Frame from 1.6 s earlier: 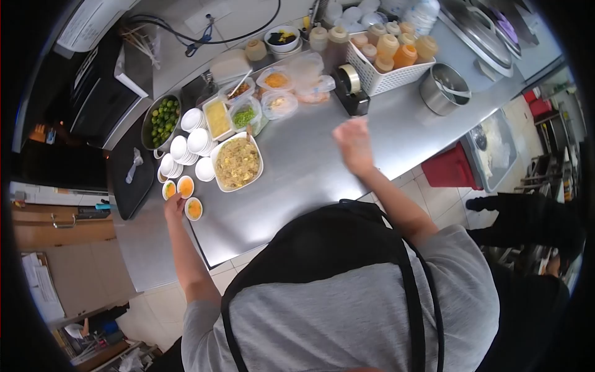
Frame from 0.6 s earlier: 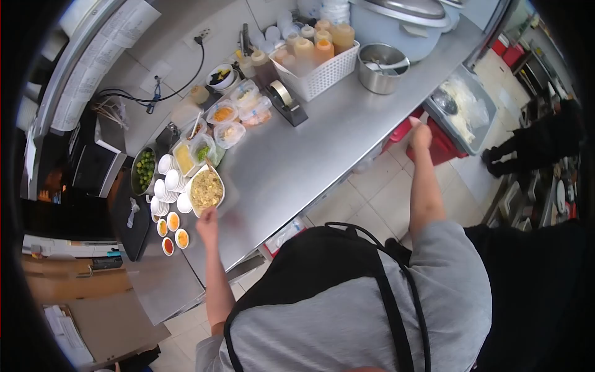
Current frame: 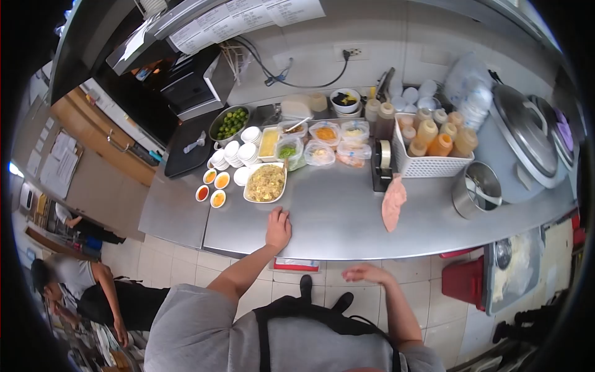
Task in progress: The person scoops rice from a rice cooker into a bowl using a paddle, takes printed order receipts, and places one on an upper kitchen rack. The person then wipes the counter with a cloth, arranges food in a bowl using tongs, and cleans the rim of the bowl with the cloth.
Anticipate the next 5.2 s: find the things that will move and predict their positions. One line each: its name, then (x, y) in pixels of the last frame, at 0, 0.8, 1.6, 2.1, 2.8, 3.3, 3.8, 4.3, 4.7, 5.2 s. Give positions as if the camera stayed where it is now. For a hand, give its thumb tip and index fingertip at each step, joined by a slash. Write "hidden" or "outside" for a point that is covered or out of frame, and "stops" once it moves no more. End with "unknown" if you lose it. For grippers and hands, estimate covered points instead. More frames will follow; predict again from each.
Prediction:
small white rice bowl: hidden hidden hidden (433, 286) (396, 216) (434, 192) (448, 181) (448, 175) (470, 168) (482, 159)
white rice paddle: (484, 194) (484, 194) (484, 194) (484, 194) (484, 194) (491, 185) (490, 199) (528, 106) (540, 85) (560, 104)
steel rice cooker lid: (525, 128) (525, 128) (525, 128) (525, 128) (525, 128) (525, 128) (525, 128) (538, 136) (548, 122) (554, 126)
left hand: (287, 218)/(287, 209) (288, 217)/(289, 208) (288, 218)/(288, 209) (288, 219)/(289, 211) (387, 222)/(394, 212) (435, 203)/(429, 189) (451, 191)/(443, 179) (451, 185)/(443, 172) (475, 178)/(463, 166) (489, 168)/(473, 159)
right hand: (351, 271)/(348, 270) (371, 234)/(373, 232) (388, 235)/(386, 232) (428, 287)/(429, 287) (470, 198)/(469, 189) (511, 189)/(510, 188) (497, 204)/(495, 203) (545, 122)/(543, 116) (554, 105)/(552, 97) (561, 112)/(561, 110)

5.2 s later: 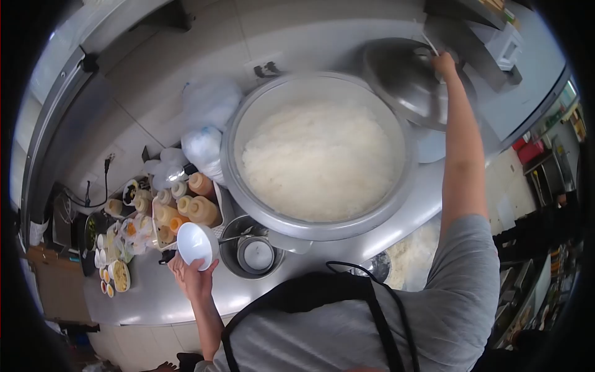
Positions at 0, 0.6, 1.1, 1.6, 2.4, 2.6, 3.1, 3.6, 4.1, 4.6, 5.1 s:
small white rice bowl: (197, 246) (201, 227) (200, 215) (192, 205) (287, 159) (290, 150) (248, 153) (243, 148) (245, 145) (278, 153) (271, 155)
white rice paddle: (429, 42) (368, 74) (298, 121) (300, 163) (327, 118) (342, 99) (341, 165) (340, 179) (336, 177) (312, 128) (298, 133)
left hand: (202, 258)/(186, 250) (201, 241)/(196, 223) (198, 231)/(197, 212) (175, 209)/(194, 190) (258, 144)/(283, 138) (259, 142)/(288, 132) (218, 144)/(245, 133) (212, 142)/(242, 131) (213, 139)/(243, 128) (247, 142)/(277, 132) (239, 145)/(272, 134)
right hand: (430, 53)/(431, 50) (280, 123)/(280, 120) (297, 128)/(287, 124) (297, 171)/(285, 168) (338, 127)/(328, 118) (341, 114)/(316, 103) (354, 172)/(337, 171) (349, 189)/(335, 184) (349, 179)/(334, 174) (322, 145)/(308, 138) (339, 154)/(310, 145)

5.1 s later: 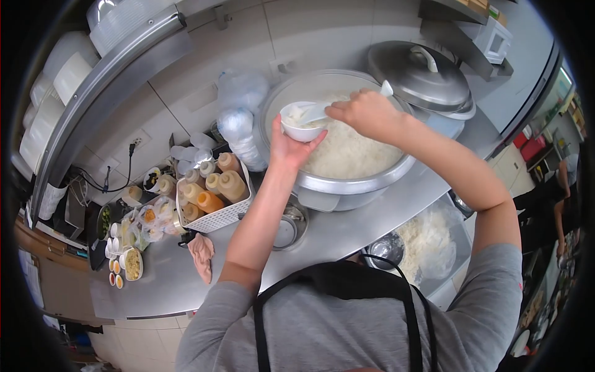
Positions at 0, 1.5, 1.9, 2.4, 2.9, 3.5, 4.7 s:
small white rice bowl: (303, 122) (286, 122) (305, 121) (309, 122) (305, 122) (281, 112) (245, 156)
white rice paddle: (322, 111) (344, 102) (329, 106) (316, 105) (331, 114) (310, 108) (274, 110)
left hand: (278, 111)/(303, 107) (259, 114)/(281, 109) (278, 114)/(301, 109) (282, 112)/(306, 108) (277, 117)/(303, 109) (257, 116)/(274, 100) (217, 148)/(245, 134)
right hand: (359, 113)/(336, 108) (357, 113)/(350, 102) (354, 112)/(334, 95) (358, 112)/(330, 99) (352, 126)/(331, 110) (327, 139)/(318, 114) (289, 117)/(275, 105)

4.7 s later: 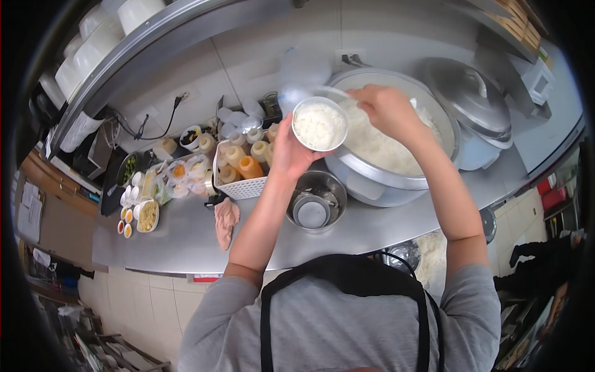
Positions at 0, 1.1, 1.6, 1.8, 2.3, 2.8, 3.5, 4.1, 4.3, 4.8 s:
pink cloth: (226, 221) (226, 221) (226, 221) (226, 221) (226, 221) (226, 221) (222, 225) (208, 230) (197, 207) (165, 253)
small white rice bowl: (319, 124) (254, 224) (257, 213) (258, 213) (256, 216) (261, 208) (271, 207) stops
white rice paddle: (342, 93) (307, 197) stops
steel rice cooker lid: (468, 96) (470, 94) (452, 82) (414, 105) (387, 123) (380, 126) stops
left hand: (288, 111)/(315, 106) (236, 227)/(247, 216) (239, 213)/(250, 204) (240, 213)/(251, 207) (240, 217)/(249, 214) (245, 214)/(250, 213) (192, 282)/(198, 279) (163, 302)/(168, 299) (156, 293)/(163, 291) (144, 270)/(149, 269)
right hand: (365, 100)/(354, 86) (471, 69)/(475, 67) (472, 62)/(472, 54) (436, 75)/(433, 63) (403, 86)/(398, 75) (409, 85)/(403, 66) (217, 230)/(214, 227) (196, 251)/(188, 238) (183, 223)/(178, 211) (161, 272)/(153, 264)

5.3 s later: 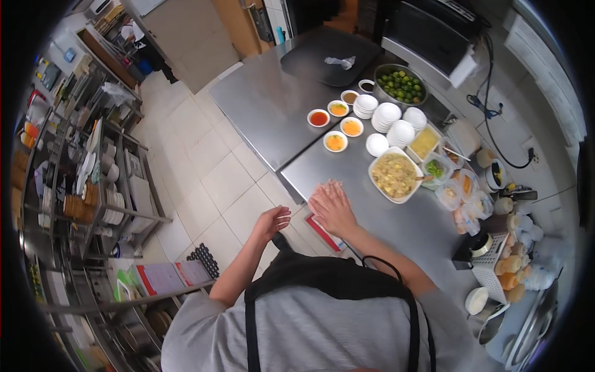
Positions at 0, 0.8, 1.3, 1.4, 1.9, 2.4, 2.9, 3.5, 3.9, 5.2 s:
pink cloth: (328, 196) (277, 90) (228, 87) (230, 92) (286, 145) (320, 171) (427, 263) (431, 356) hidden (417, 222)
left hand: (281, 205)/(288, 208) (195, 234)/(197, 238) (192, 206)/(191, 210) (195, 202)/(195, 206) (209, 199)/(209, 201) (237, 193)/(238, 193) (299, 208)/(303, 205) (376, 246)/(379, 241) (370, 196)/(367, 197) outside
right hand: (318, 215)/(313, 198) (252, 85)/(259, 80) (211, 88)/(212, 80) (213, 96)/(212, 86) (263, 146)/(266, 134) (295, 180)/(299, 168) (417, 267)/(432, 262) (445, 363)/(445, 363) (443, 337)/(445, 338) (425, 253)/(445, 248)

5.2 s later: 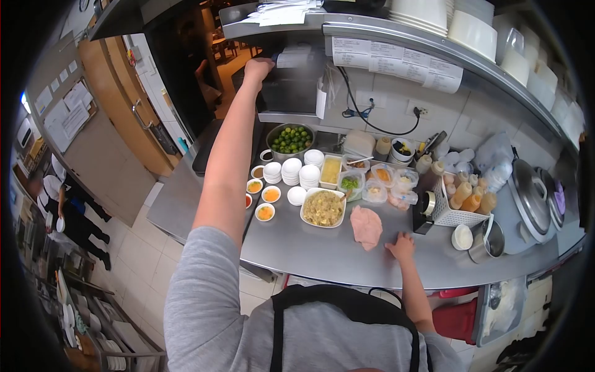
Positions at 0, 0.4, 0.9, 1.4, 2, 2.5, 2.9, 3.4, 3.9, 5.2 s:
long printed order receipt: (293, 58) (291, 58) (291, 55) (291, 52) (285, 50) (377, 175) (387, 198) (458, 102) (469, 87) hidden
short printed order receipt: hidden hidden hidden hidden hidden (373, 143) (385, 170) (364, 212) (385, 224) hidden
left hand: (272, 61)/(272, 59) (274, 63)/(273, 60) (274, 62)/(272, 59) (275, 63)/(273, 59) (272, 55)/(272, 53) (361, 170)/(363, 164) (371, 165)/(394, 176) (365, 204)/(367, 199) (385, 222)/(386, 215) outside
right hand: (386, 242)/(398, 227) (384, 247)/(402, 233) (384, 248)/(402, 233) (384, 249)/(402, 231) (384, 250)/(402, 231) (394, 171)/(404, 147) (404, 189)/(402, 174) (473, 109)/(472, 102) (441, 193)/(443, 176) unknown

